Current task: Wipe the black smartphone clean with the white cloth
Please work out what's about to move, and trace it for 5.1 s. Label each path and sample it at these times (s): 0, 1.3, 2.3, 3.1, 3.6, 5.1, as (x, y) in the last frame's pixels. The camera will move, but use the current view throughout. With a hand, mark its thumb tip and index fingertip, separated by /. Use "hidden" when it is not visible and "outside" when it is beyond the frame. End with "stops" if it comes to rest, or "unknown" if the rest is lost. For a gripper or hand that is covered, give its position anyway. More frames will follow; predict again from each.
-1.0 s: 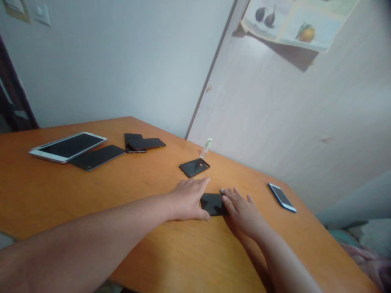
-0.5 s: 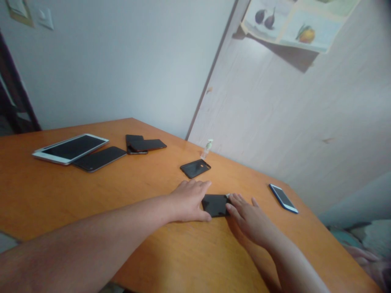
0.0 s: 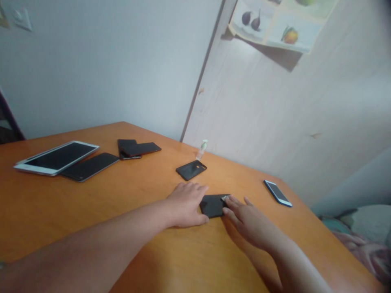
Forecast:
small white cloth: (225, 199) (229, 202) hidden (209, 197) (215, 197) (221, 193)
left hand: (208, 220)/(209, 192) (203, 215)/(208, 191) (204, 216)/(208, 186) (208, 216)/(208, 191) (210, 216)/(205, 202) (209, 215)/(204, 202)
right hand: (225, 211)/(222, 200) (229, 210)/(224, 208) unknown

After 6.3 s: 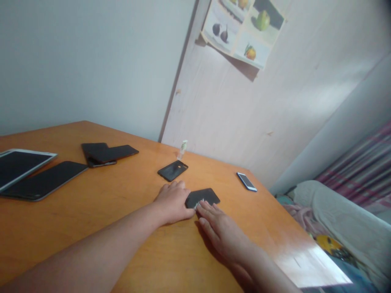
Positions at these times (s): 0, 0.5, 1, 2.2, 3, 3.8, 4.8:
black smartphone: (202, 199) (201, 198) (201, 199) (198, 200) (204, 198) (201, 198) (198, 187)
small white cloth: (199, 205) (197, 203) (196, 199) (208, 189) hidden (198, 202) (222, 197)
left hand: (196, 210)/(189, 200) (193, 212)/(188, 201) (192, 212)/(191, 183) (193, 216)/(191, 181) (190, 209)/(190, 179) (195, 215)/(192, 195) (192, 183)/(185, 191)
right hand: (204, 219)/(198, 206) (203, 213)/(197, 204) (200, 206)/(195, 201) (207, 192)/(205, 191) (186, 198)/(182, 195) (201, 212)/(196, 204) (224, 196)/(224, 193)

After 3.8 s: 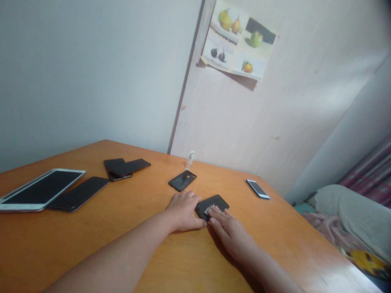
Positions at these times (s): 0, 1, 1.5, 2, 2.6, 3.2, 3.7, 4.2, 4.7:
black smartphone: (211, 207) (207, 196) (208, 188) (229, 188) (231, 194) (232, 198) stops
small white cloth: (208, 211) (233, 206) (243, 206) (254, 207) (263, 208) (262, 210) (260, 211) (260, 227) (260, 248)
black phone case with white print: (183, 180) (183, 180) (183, 180) (183, 180) (183, 180) (186, 179) (186, 178) (163, 211) (160, 220)
left hand: (206, 224)/(202, 204) (201, 192)/(195, 201) (203, 178)/(200, 190) (233, 197)/(224, 195) (244, 209)/(236, 207) (183, 186)/(179, 186) (179, 178)/(175, 185) (153, 204)/(150, 215) (141, 211)/(141, 220)
right hand: (212, 222)/(206, 213) (234, 204)/(234, 202) unknown

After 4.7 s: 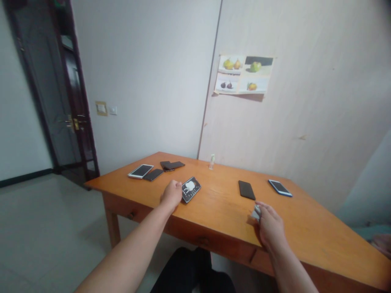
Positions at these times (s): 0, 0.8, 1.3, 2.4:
small white cloth: (256, 213) (250, 214) (245, 216) (229, 191)
black phone case with white print: (190, 190) (208, 202) (209, 203) (211, 196)
left hand: (180, 182)/(180, 188) (198, 193)/(196, 198) (207, 204)/(204, 204) (222, 181)/(220, 179)
right hand: (257, 205)/(256, 203) (251, 205)/(251, 203) (246, 205)/(246, 205) (229, 181)/(230, 179)

